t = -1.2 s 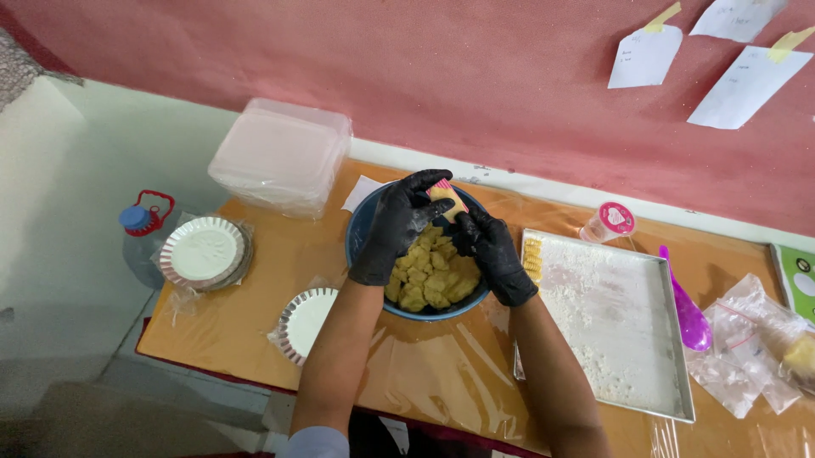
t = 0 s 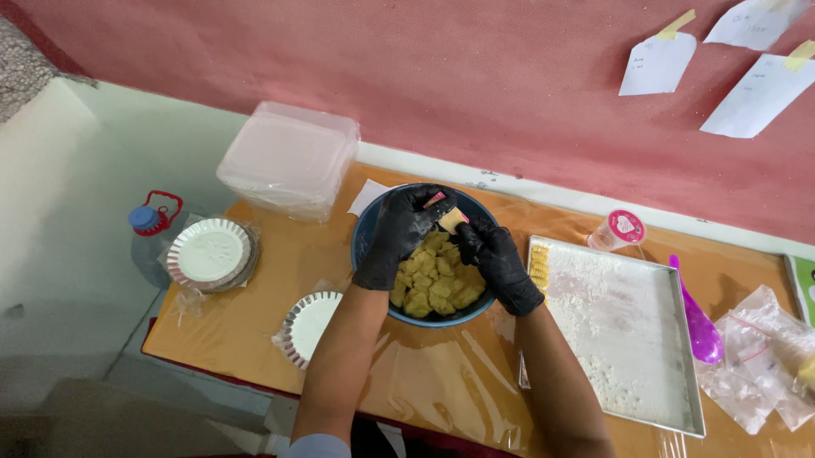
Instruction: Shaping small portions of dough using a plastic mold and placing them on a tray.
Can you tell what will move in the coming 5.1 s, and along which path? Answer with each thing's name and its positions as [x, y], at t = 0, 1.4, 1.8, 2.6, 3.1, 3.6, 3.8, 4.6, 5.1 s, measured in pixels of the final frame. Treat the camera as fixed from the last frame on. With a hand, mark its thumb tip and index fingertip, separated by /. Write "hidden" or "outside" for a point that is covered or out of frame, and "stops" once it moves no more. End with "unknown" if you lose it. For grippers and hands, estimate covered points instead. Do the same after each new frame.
pink plastic mold: [448, 214] [463, 201] [461, 200] [455, 203] [454, 205] [455, 205] [455, 205] [452, 208] [457, 202]
small portion of yellow dough: [452, 220] [465, 202] [462, 203] [456, 206] [455, 207] [455, 208] [453, 209] [450, 213] [457, 203]
left hand: [453, 204]/[452, 192] [452, 193]/[450, 176] [452, 198]/[448, 180] [453, 198]/[448, 183] [461, 207]/[452, 182] [445, 192]/[445, 179] [443, 192]/[445, 181] [455, 198]/[449, 182] [441, 183]/[439, 173]
right hand: [454, 226]/[450, 239] [476, 216]/[465, 219] [473, 218]/[465, 213] [467, 220]/[459, 223] [467, 228]/[462, 219] [465, 232]/[460, 223] [465, 230]/[458, 228] [460, 226]/[454, 239] [472, 221]/[463, 219]

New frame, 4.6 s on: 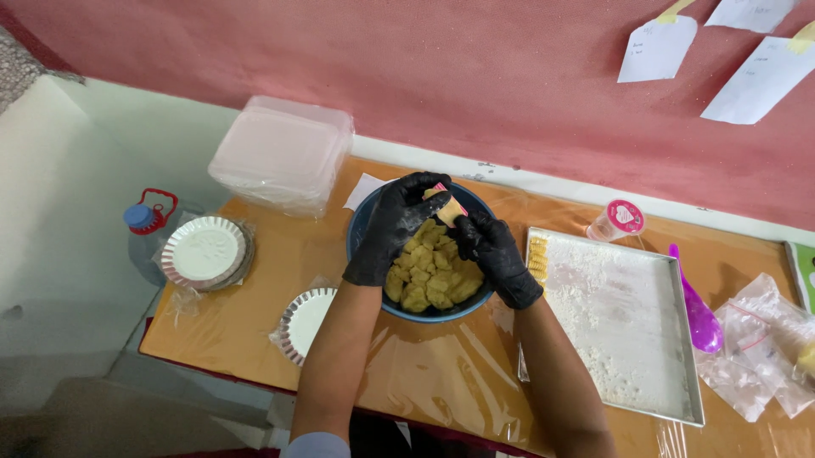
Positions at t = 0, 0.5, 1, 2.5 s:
left hand: [451, 192]/[445, 175] [437, 177]/[434, 166] [436, 178]/[431, 171] [446, 193]/[441, 177]
right hand: [457, 220]/[451, 233] [469, 215]/[460, 212] [466, 218]/[460, 211] [454, 220]/[450, 235]

